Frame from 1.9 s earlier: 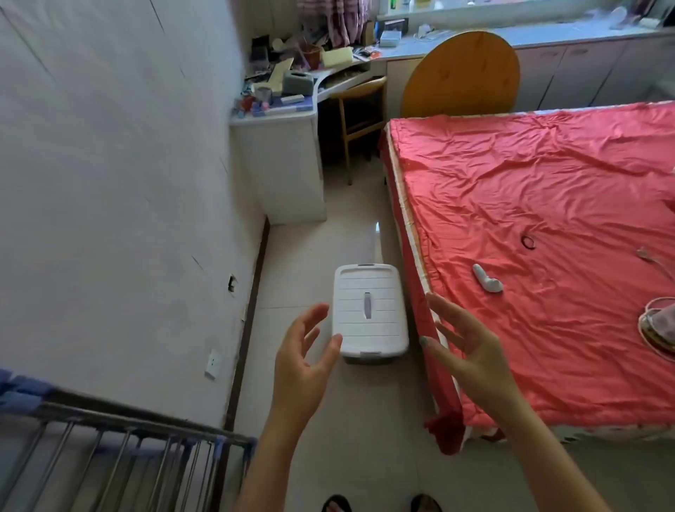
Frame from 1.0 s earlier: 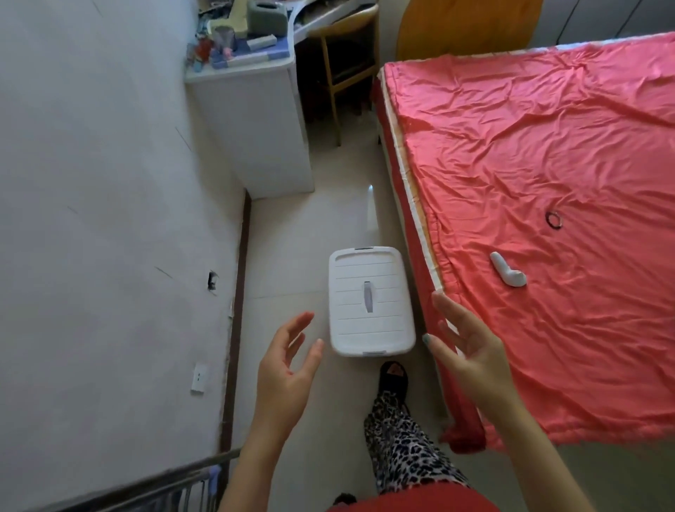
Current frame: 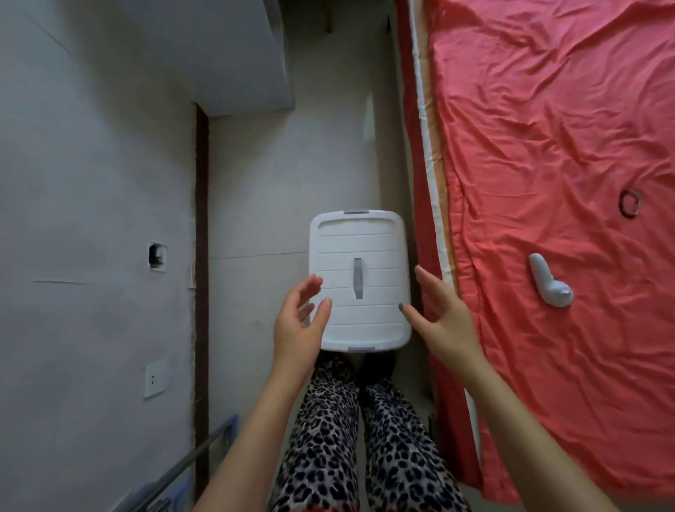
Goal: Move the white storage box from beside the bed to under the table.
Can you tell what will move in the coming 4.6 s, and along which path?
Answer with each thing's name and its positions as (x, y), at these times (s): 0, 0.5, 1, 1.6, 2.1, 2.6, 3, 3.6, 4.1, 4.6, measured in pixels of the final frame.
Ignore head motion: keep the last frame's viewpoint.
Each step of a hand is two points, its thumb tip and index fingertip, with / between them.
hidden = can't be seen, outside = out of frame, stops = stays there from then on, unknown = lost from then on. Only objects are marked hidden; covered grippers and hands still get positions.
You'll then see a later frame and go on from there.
white storage box with grey handle: (359, 280) (359, 280) (359, 280) (359, 280) (359, 280) (359, 280) (360, 282) (362, 296) (353, 317) (348, 296)
left hand: (327, 301)/(319, 278) (327, 277)/(313, 263) (334, 276)/(317, 264) (337, 284)/(315, 275) (337, 288)/(305, 283) (335, 291)/(305, 286) (334, 295)/(304, 288) (332, 308)/(312, 303) (316, 332)/(295, 322) (297, 322)/(269, 309)
right hand: (403, 309)/(414, 269) (393, 293)/(412, 261) (387, 293)/(408, 265) (383, 288)/(403, 267) (382, 287)/(410, 272) (381, 290)/(403, 278) (384, 291)/(412, 283) (389, 297)/(409, 294) (384, 322)/(401, 322) (386, 305)/(411, 304)

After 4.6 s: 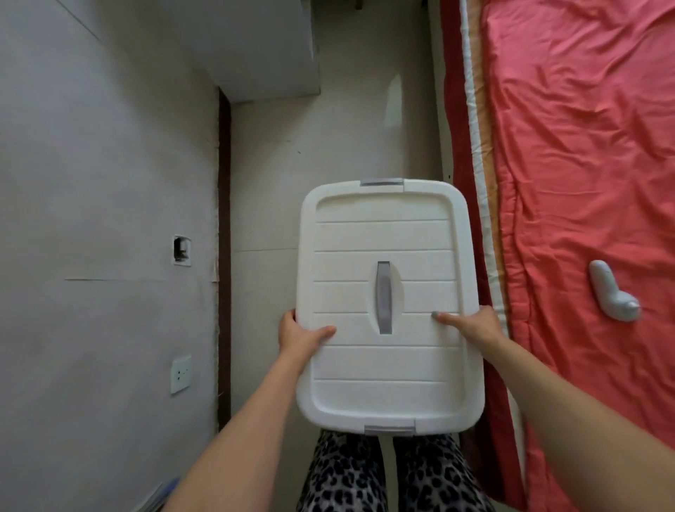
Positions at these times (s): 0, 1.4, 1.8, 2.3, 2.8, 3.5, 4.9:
white storage box with grey handle: (387, 303) hidden hidden hidden outside outside (229, 97)
left hand: (335, 331)/(303, 315) (163, 270)/(114, 214) (113, 194)/(67, 154) (114, 3)/outside (153, 17)/(119, 5) (212, 98)/(188, 96) (231, 151)/(211, 154)
right hand: (432, 316)/(457, 314) (518, 213)/(556, 175) (422, 119)/(465, 96) outside outside (293, 65)/(322, 72) (285, 135)/(305, 137)

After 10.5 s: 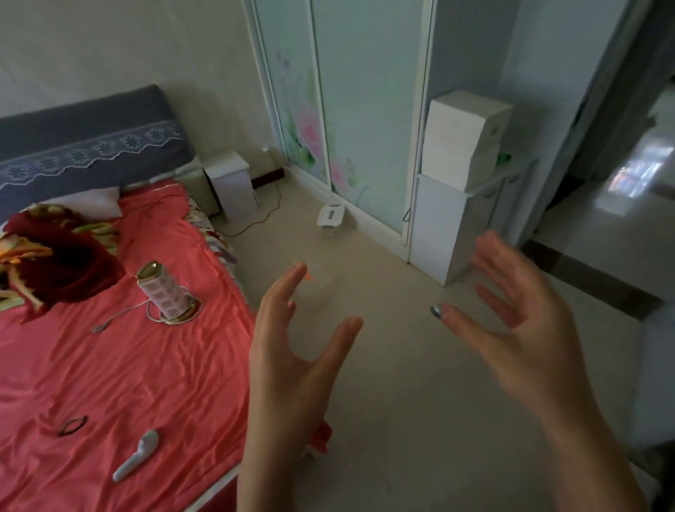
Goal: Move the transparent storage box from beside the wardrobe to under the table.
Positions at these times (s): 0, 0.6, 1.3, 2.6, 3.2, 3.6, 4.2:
left hand: (357, 323)/(309, 262) (364, 173)/(341, 144) (348, 126)/(328, 106) (286, 88)/(270, 79) (257, 112)/(242, 108) (265, 168)/(253, 172) (283, 232)/(273, 243)
right hand: (436, 317)/(481, 233) (406, 182)/(437, 133) (378, 128)/(394, 96) (306, 88)/(314, 65) (284, 116)/(287, 99) (290, 168)/(297, 163) (295, 223)/(306, 221)

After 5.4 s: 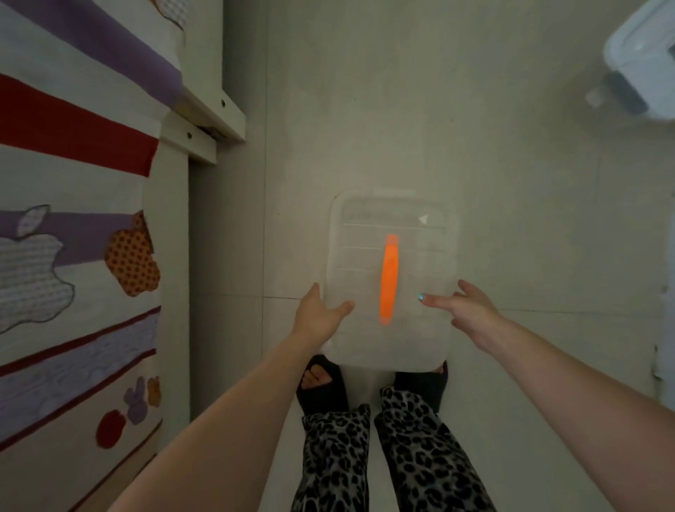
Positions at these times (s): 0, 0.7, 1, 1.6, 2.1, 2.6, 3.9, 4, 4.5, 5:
transparent storage box with orange handle: (390, 280) (388, 305) (393, 319) (414, 375) hidden hidden hidden hidden hidden hidden
left hand: (355, 300)/(319, 284) (352, 325)/(325, 311) (350, 344)/(316, 321) (314, 448)/(244, 373) unknown
right hand: (417, 295)/(454, 281) (413, 325)/(433, 310) (416, 346)/(451, 331) (472, 434)/(556, 392) unknown

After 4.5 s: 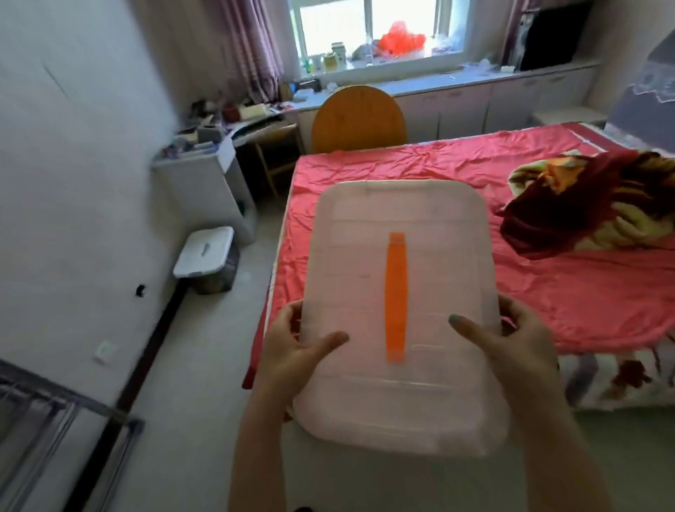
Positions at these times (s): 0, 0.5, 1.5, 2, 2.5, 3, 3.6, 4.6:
transparent storage box with orange handle: (398, 311) (147, 338) (39, 259) (82, 202) (96, 163) (101, 150) (125, 133) (164, 173)
left hand: (347, 336)/(319, 306) (83, 379)/(70, 350) outside (47, 217)/(39, 219) (75, 175)/(63, 171) (81, 160)/(73, 159) (106, 136)/(101, 141) (151, 179)/(143, 178)
right hand: (450, 320)/(474, 291) (191, 336)/(229, 301) (71, 249)/(94, 228) (107, 197)/(125, 180) (114, 158)/(128, 146) (113, 145)/(130, 136) (138, 131)/(150, 123) (175, 172)/(186, 166)

